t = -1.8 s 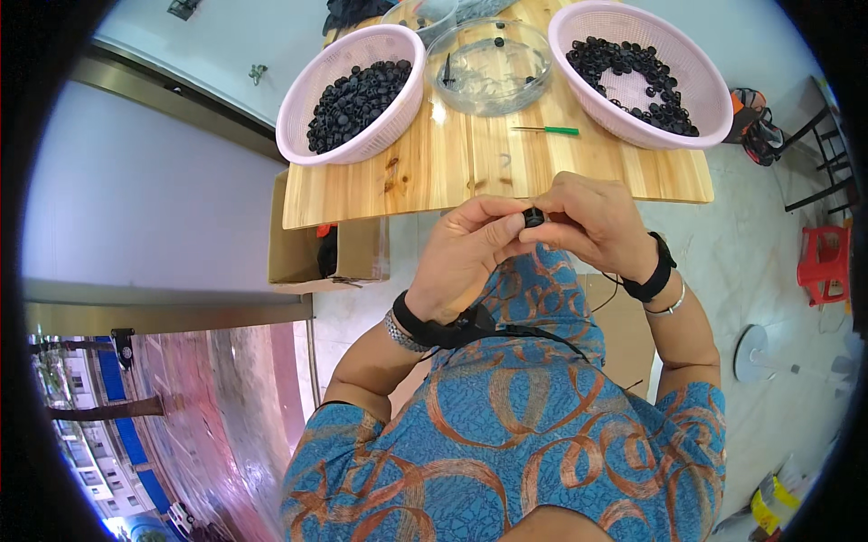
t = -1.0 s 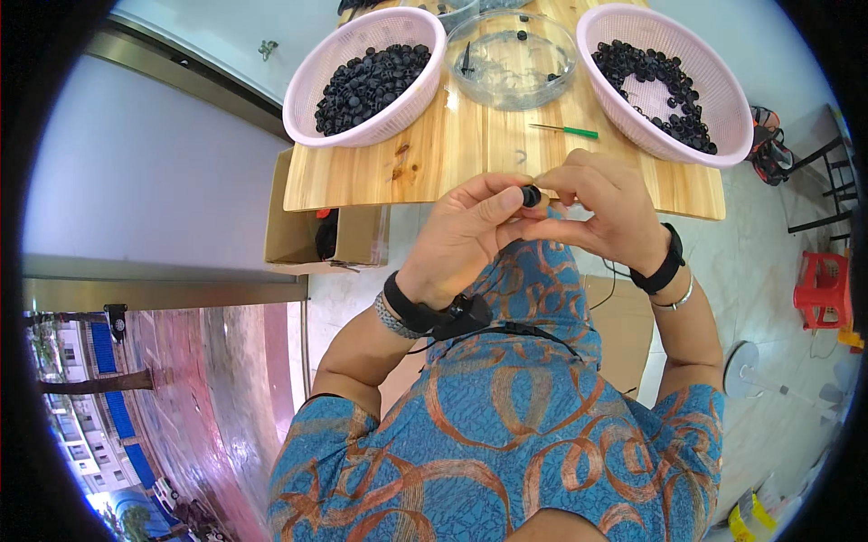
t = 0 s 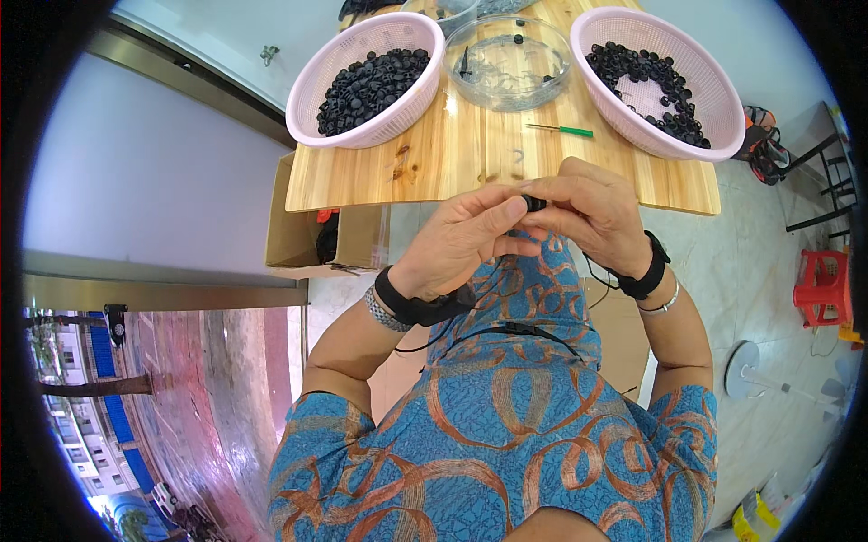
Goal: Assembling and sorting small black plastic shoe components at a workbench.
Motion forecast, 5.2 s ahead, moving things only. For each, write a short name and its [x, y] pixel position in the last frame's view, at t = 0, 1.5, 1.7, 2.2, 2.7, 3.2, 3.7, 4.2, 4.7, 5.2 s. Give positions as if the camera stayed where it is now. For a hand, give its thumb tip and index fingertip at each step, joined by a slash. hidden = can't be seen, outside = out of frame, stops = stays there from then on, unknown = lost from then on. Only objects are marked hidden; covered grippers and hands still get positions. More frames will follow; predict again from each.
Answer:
black round plastic assembly: [534, 203] [505, 188] [437, 148] hidden hidden hidden hidden hidden hidden hidden
small black plastic disc: hidden hidden hidden hidden hidden hidden outside [449, 60] [437, 145] [427, 224]
left hand: [513, 197]/[544, 194] [502, 204]/[501, 173] [443, 166]/[432, 135] [346, 56]/[321, 66] [444, 12]/[446, 10] [456, 26]/[454, 25] outside [449, 263]/[453, 249] [450, 262]/[457, 254] [421, 231]/[428, 220]
right hand: [536, 220]/[530, 185] [527, 206]/[515, 171] [547, 195]/[539, 168] [567, 176]/[565, 163] [577, 186]/[577, 174] [580, 185]/[584, 177] [573, 172]/[574, 167] [509, 41]/[508, 39] [500, 75]/[499, 65] [489, 48]/[491, 53]

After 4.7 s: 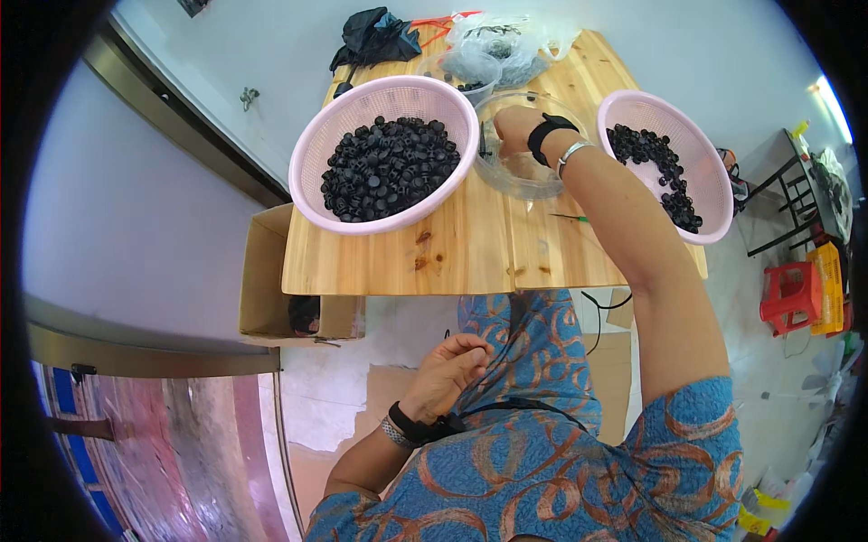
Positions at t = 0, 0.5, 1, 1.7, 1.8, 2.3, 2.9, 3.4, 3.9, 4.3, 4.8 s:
small black plastic disc: [473, 239] [455, 316] [487, 249] [566, 260] [566, 260] [563, 256] [567, 260] [563, 258] [578, 260] [558, 246] [584, 239]
black round plastic cap: hidden hidden hidden hidden hidden hidden hidden hidden hidden [646, 164] [603, 263]
small metal clip: hidden hidden [532, 207] [589, 240] [588, 240] [572, 250] [571, 254] [571, 256] [582, 257] [565, 243] [584, 234]
left hand: [477, 352]/[483, 343] [450, 324]/[455, 312] [472, 260]/[477, 241] [548, 269]/[558, 246] [549, 269]/[558, 246] [547, 266]/[555, 244] [552, 268]/[557, 250] [548, 267]/[554, 249] [568, 269]/[571, 252] [545, 255]/[551, 235] [575, 253]/[579, 232]
right hand: [509, 151]/[506, 140] [507, 127]/[507, 130] [549, 203]/[534, 188] [607, 245]/[593, 231] [610, 241]/[596, 229] [588, 252]/[577, 240] [582, 266]/[584, 256] [673, 182]/[670, 172] [639, 197]/[638, 189] [656, 173]/[643, 159] [609, 276]/[611, 252]

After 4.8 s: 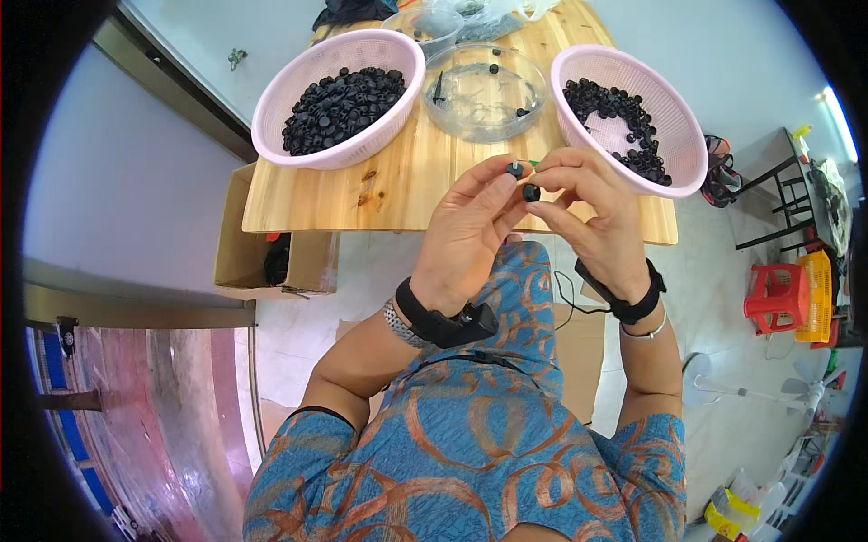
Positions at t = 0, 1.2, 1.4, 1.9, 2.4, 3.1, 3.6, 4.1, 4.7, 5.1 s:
small black plastic disc: [515, 169] [529, 204] [532, 205] [543, 214] [554, 228] [561, 232] [551, 234] [544, 224] [530, 225] [531, 225]
black round plastic cap: [532, 192] [524, 222] [526, 222] [531, 233] [536, 239] [541, 247] [518, 213] [506, 206] [510, 211] [517, 215]
small metal clip: [515, 164] [530, 202] [534, 202] [542, 211] [549, 224] [553, 230] [540, 235] hidden hidden hidden
left hand: [503, 182]/[511, 163] [512, 214]/[520, 194] [515, 216]/[523, 196] [526, 225]/[527, 205] [534, 237]/[538, 220] [529, 238]/[538, 224] [493, 217]/[506, 195] [488, 211]/[499, 192] [494, 218]/[502, 193] [501, 222]/[509, 197]
right hand: [540, 207]/[541, 180] [536, 216]/[540, 195] [539, 220]/[541, 197] [553, 221]/[549, 203] [547, 244]/[561, 218] [550, 247]/[564, 225] [549, 247]/[560, 227] [541, 237]/[553, 220] [530, 238]/[544, 223] [531, 238]/[547, 225]

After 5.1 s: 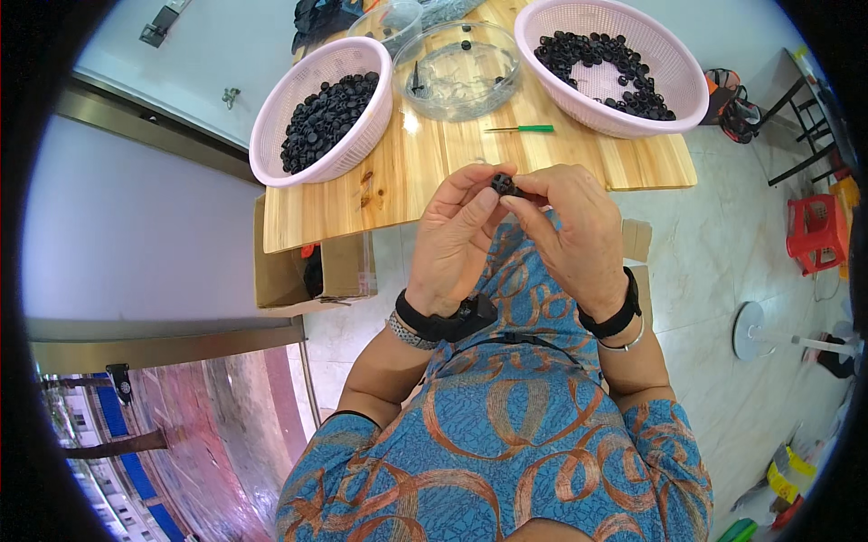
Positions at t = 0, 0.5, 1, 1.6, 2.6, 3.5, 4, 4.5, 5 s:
black round plastic cap: [502, 183] [504, 181] [514, 189] [517, 196] [517, 236] hidden hidden hidden hidden
left hand: [485, 193]/[489, 167] [486, 191]/[494, 171] [495, 198]/[502, 180] [500, 205]/[506, 185] [496, 235]/[509, 226] [293, 78]/[302, 60] [381, 35]/[384, 33] [397, 42]/[396, 39] [392, 28]/[391, 26]
right hand: [518, 204]/[530, 187] [523, 203]/[536, 187] [528, 210]/[539, 190] [533, 213]/[544, 202] [522, 260]/[532, 225] [557, 200]/[566, 191] [560, 219]/[569, 204] [570, 215]/[581, 201] [559, 198]/[566, 178]

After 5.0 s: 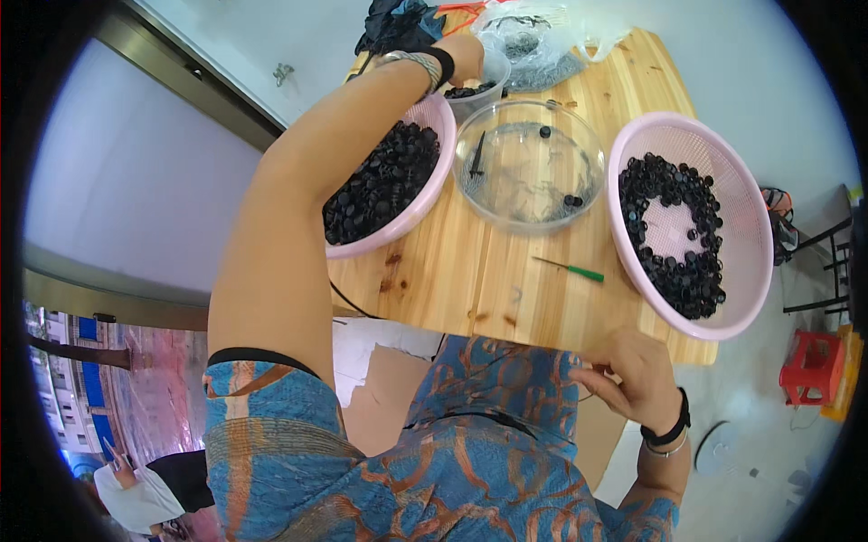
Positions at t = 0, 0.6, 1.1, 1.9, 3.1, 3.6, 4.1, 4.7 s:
small black plastic disc: hidden [349, 362] [376, 363] [457, 328] [499, 346] [500, 338] [510, 322] [512, 342]
black round plastic cap: hidden hidden hidden hidden hidden [665, 199] [619, 252] [509, 357]
small metal clip: hidden hidden hidden [471, 326] [510, 328] [506, 327] [518, 310] [514, 335]
left hand: [470, 73]/[469, 69] [336, 362]/[347, 342] [367, 359]/[380, 355] [438, 334]/[455, 315] [481, 353]/[501, 325] [484, 340]/[501, 323] [491, 325]/[508, 306] [493, 349]/[515, 328]
right hand: [579, 378]/[594, 362] [504, 178]/[515, 165] [511, 167]/[513, 163] [487, 327]/[477, 310] [709, 282]/[708, 272] [675, 209]/[671, 201] [660, 218]/[664, 217] [525, 377]/[536, 363]

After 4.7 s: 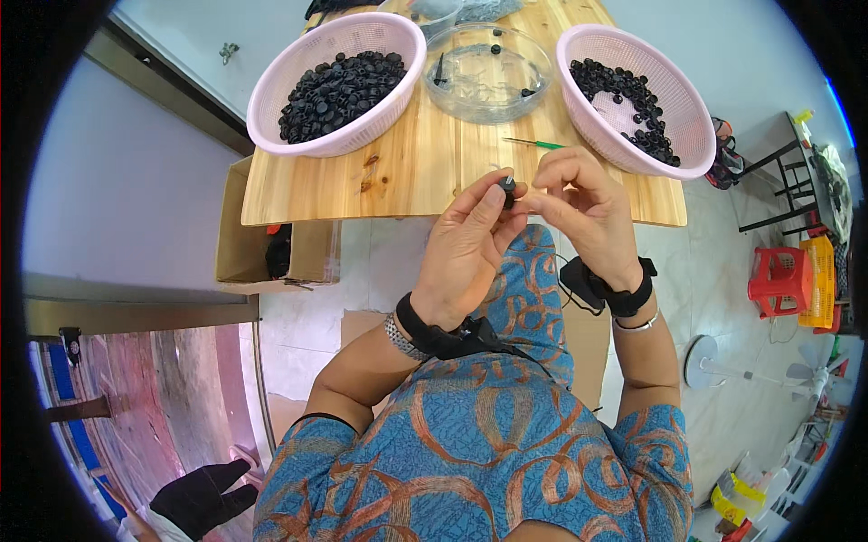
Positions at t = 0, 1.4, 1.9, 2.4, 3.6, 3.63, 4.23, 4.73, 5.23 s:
small black plastic disc: [507, 184] [541, 220] [546, 226] [583, 217] [533, 220] stops
black round plastic cap: [507, 201] [534, 231] [537, 238] [518, 223] [501, 201] [501, 201] [512, 205] [521, 205] [527, 212]
small metal clip: [509, 176] [543, 215] [544, 224] [582, 213] hidden hidden hidden hidden hidden
left hand: [492, 191]/[507, 174] [517, 224]/[525, 213] [523, 224]/[531, 220] [506, 215]/[519, 210] [484, 213]/[495, 186] [484, 213]/[495, 185] [497, 213]/[506, 189] [501, 217]/[510, 191] [507, 221]/[516, 198]
right hand: [530, 209]/[537, 191] [543, 233]/[538, 206] [542, 245]/[551, 215] [573, 235]/[580, 209] [534, 235]/[538, 211] [534, 233]/[538, 210] [530, 228]/[539, 204] [536, 228]/[547, 209] [541, 233]/[552, 214]

